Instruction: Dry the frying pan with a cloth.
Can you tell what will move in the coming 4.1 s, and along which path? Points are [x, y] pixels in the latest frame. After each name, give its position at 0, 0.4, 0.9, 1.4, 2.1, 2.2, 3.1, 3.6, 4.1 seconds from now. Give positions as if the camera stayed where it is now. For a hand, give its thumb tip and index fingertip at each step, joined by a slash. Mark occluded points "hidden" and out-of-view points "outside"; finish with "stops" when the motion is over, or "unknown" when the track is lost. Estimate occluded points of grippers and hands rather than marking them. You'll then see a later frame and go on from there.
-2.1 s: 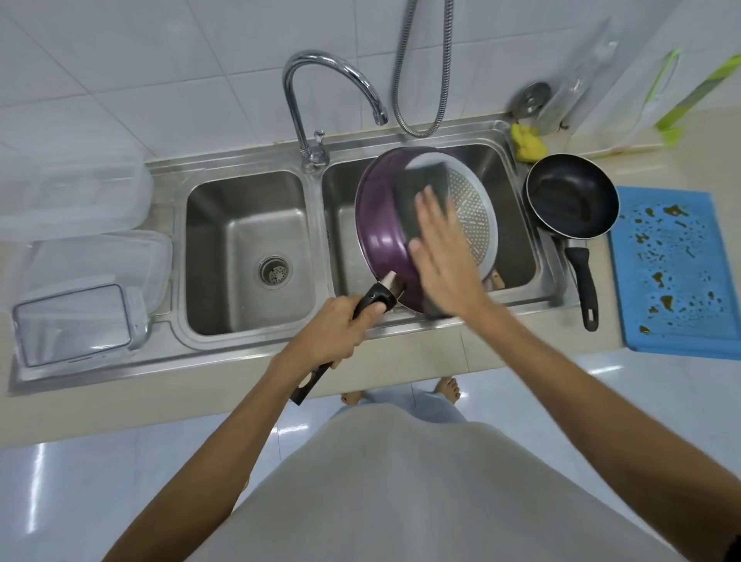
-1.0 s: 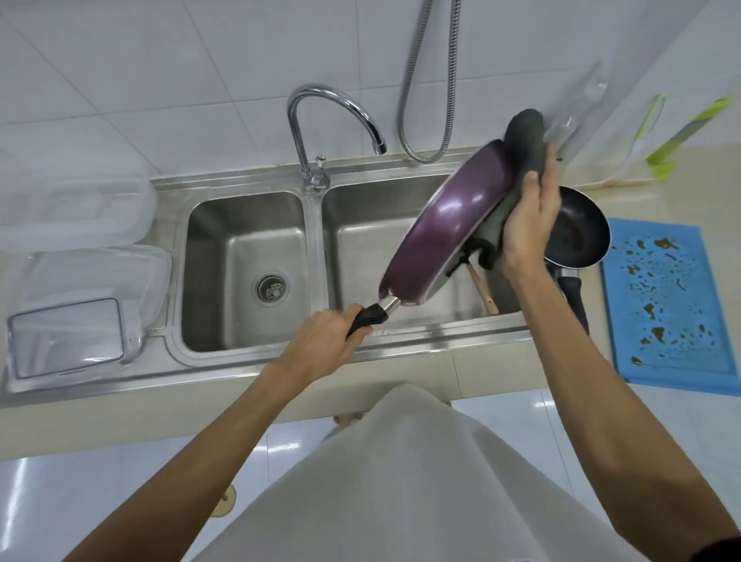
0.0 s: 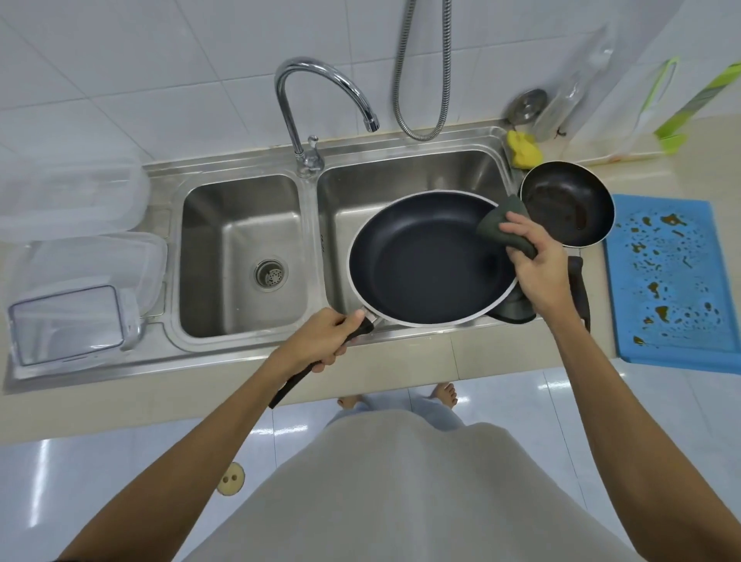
large purple frying pan: [433, 257] [411, 280] [356, 295] [375, 309] [388, 293] stops
dark green cloth: [509, 246] [492, 261] [356, 278] [386, 295] [356, 282] [332, 289] [347, 303] [426, 278] [352, 306]
left hand: [366, 308]/[354, 343] [354, 333]/[336, 358] [308, 359]/[290, 390] [325, 371]/[303, 400] [344, 364]/[322, 385] [345, 366]/[321, 387] [344, 356]/[319, 377] stops
right hand: [513, 254]/[501, 232] [492, 231]/[497, 212] [335, 289]/[350, 264] [379, 318]/[380, 289] [343, 289]/[352, 265] [325, 302]/[332, 277] [339, 321]/[336, 294] [415, 292]/[416, 271] [340, 320]/[336, 295]

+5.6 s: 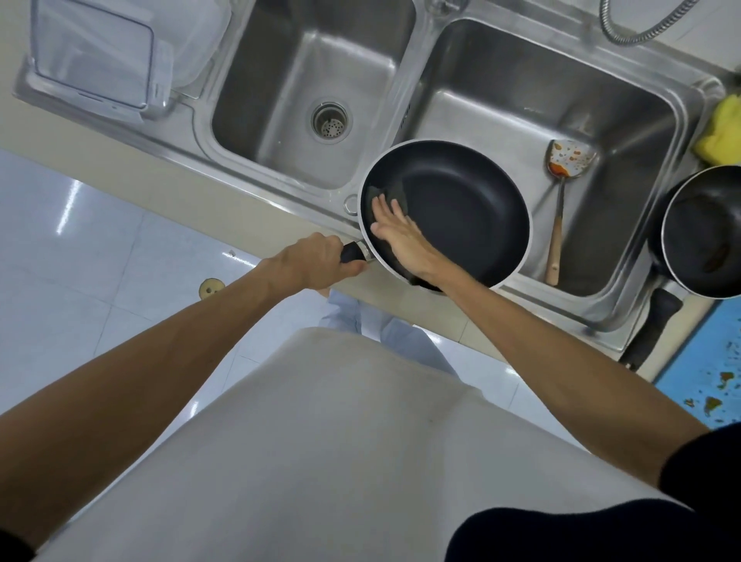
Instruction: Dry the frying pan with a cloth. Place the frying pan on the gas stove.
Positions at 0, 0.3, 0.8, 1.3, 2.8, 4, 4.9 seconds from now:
large purple frying pan: [445, 217] [447, 219] [447, 223] [441, 216] [495, 219] [559, 321] outside
dark green cloth: [391, 220] [450, 262] [456, 278] [416, 206] [565, 326] [577, 354] [577, 354]
left hand: [365, 261]/[326, 268] [361, 263]/[324, 272] [361, 269]/[325, 277] [361, 266]/[327, 277] [405, 277]/[392, 300] [469, 407]/[465, 435] outside
right hand: [377, 227]/[376, 201] [444, 284]/[422, 271] [440, 308]/[428, 286] [395, 212]/[400, 177] [565, 344]/[589, 309] [479, 382]/[463, 394] outside

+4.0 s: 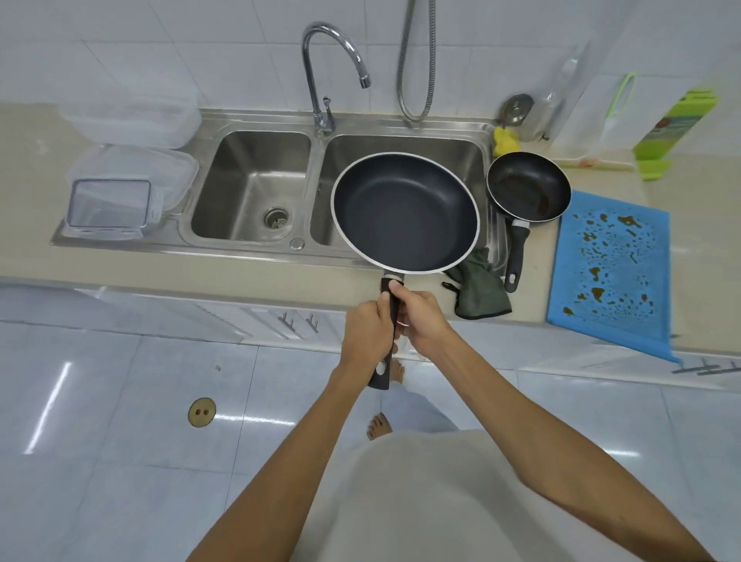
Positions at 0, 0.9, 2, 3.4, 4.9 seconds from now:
large purple frying pan: [405, 214] outside outside outside outside
left hand: [381, 292]/[395, 325] outside outside outside outside
right hand: [389, 285]/[385, 300] outside outside outside outside

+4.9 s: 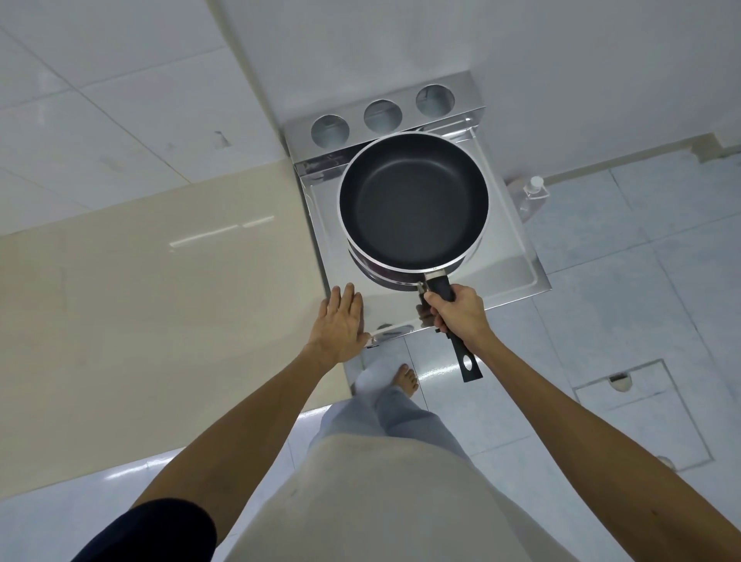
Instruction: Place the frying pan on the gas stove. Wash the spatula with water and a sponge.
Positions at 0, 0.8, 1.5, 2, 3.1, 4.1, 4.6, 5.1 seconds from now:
left hand: [368, 334]/[355, 295] [366, 294]/[344, 254] [202, 374]/[169, 321] outside outside outside outside outside
right hand: [429, 294]/[432, 304] [441, 264]/[464, 247] [285, 323]/[314, 279] outside/[64, 339] outside outside outside outside

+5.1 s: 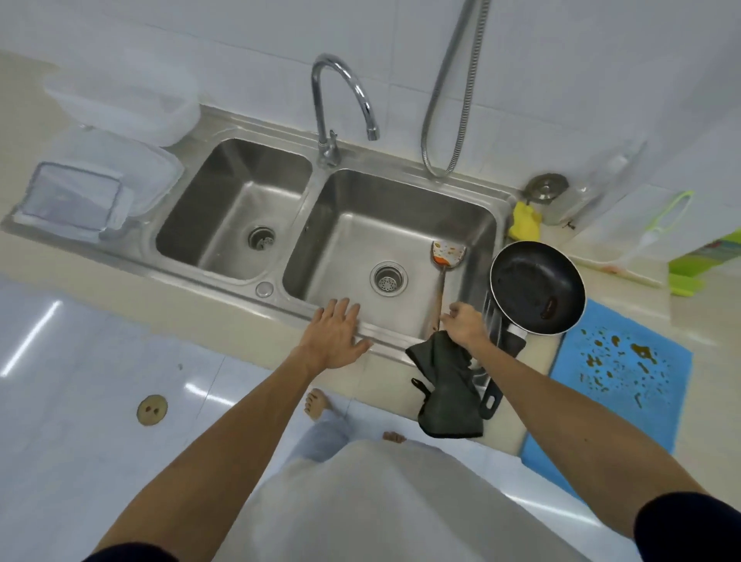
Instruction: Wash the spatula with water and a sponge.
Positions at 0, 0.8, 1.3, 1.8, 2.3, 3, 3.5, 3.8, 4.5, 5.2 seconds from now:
metal spatula with wooden handle: [442, 284] [438, 283] [417, 267] [380, 229] [376, 220] [377, 186] [372, 178] [375, 175] [385, 184] [382, 180]
yellow sponge: [524, 222] [524, 222] [524, 222] [524, 222] [524, 222] [524, 222] [524, 222] [524, 222] [525, 211] [427, 206]
left hand: [373, 337]/[354, 305] [361, 309]/[355, 280] [388, 292]/[376, 295] [361, 256]/[368, 283] [349, 248]/[339, 277] [349, 227]/[352, 245] [345, 232]/[345, 229] [347, 237]/[342, 227] [364, 219]/[368, 230] [364, 212]/[363, 230]
right hand: [445, 318]/[450, 316] [440, 314]/[431, 319] [413, 301]/[406, 301] [363, 270]/[361, 268] [319, 171]/[335, 142] [316, 161]/[332, 131] [308, 175]/[322, 141] [310, 176]/[323, 142] [514, 202]/[533, 202] [420, 203]/[431, 191]

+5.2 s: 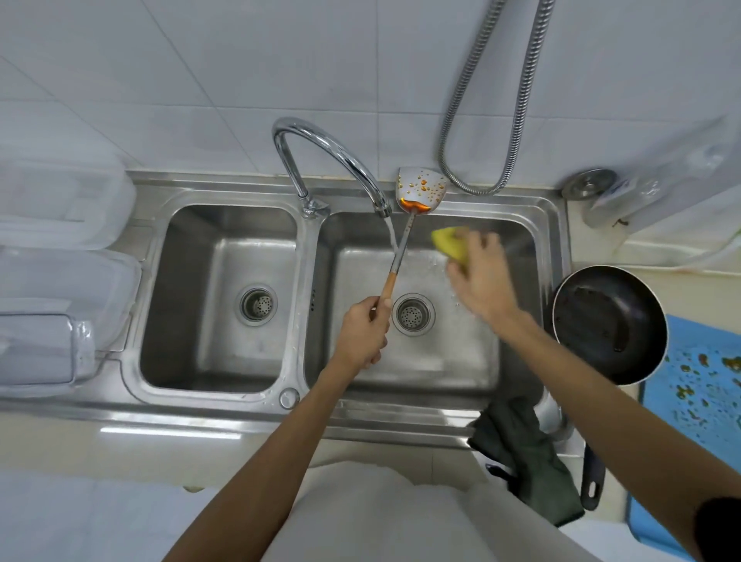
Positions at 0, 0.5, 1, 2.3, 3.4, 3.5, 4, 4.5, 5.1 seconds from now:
metal spatula with wooden handle: [401, 247] [394, 241] [395, 244] [384, 314] [373, 296] [376, 297] [381, 281] [391, 278] [379, 286]
yellow sponge: [450, 243] [384, 244] [378, 268] [381, 299] [378, 251] [390, 233] [355, 296] [379, 265] [394, 242]
left hand: [389, 296]/[391, 312] [380, 294]/[380, 317] [376, 301]/[379, 320] [372, 348]/[373, 369] [361, 331]/[364, 356] [364, 335]/[363, 360] [366, 337]/[372, 348] [376, 322]/[374, 342] [361, 315]/[364, 318]
right hand: [453, 262]/[460, 238] [395, 260]/[383, 233] [398, 283]/[372, 260] [404, 316]/[385, 292] [407, 271]/[380, 242] [413, 259]/[398, 220] [381, 312]/[358, 292] [396, 283]/[389, 260] [403, 259]/[385, 239]

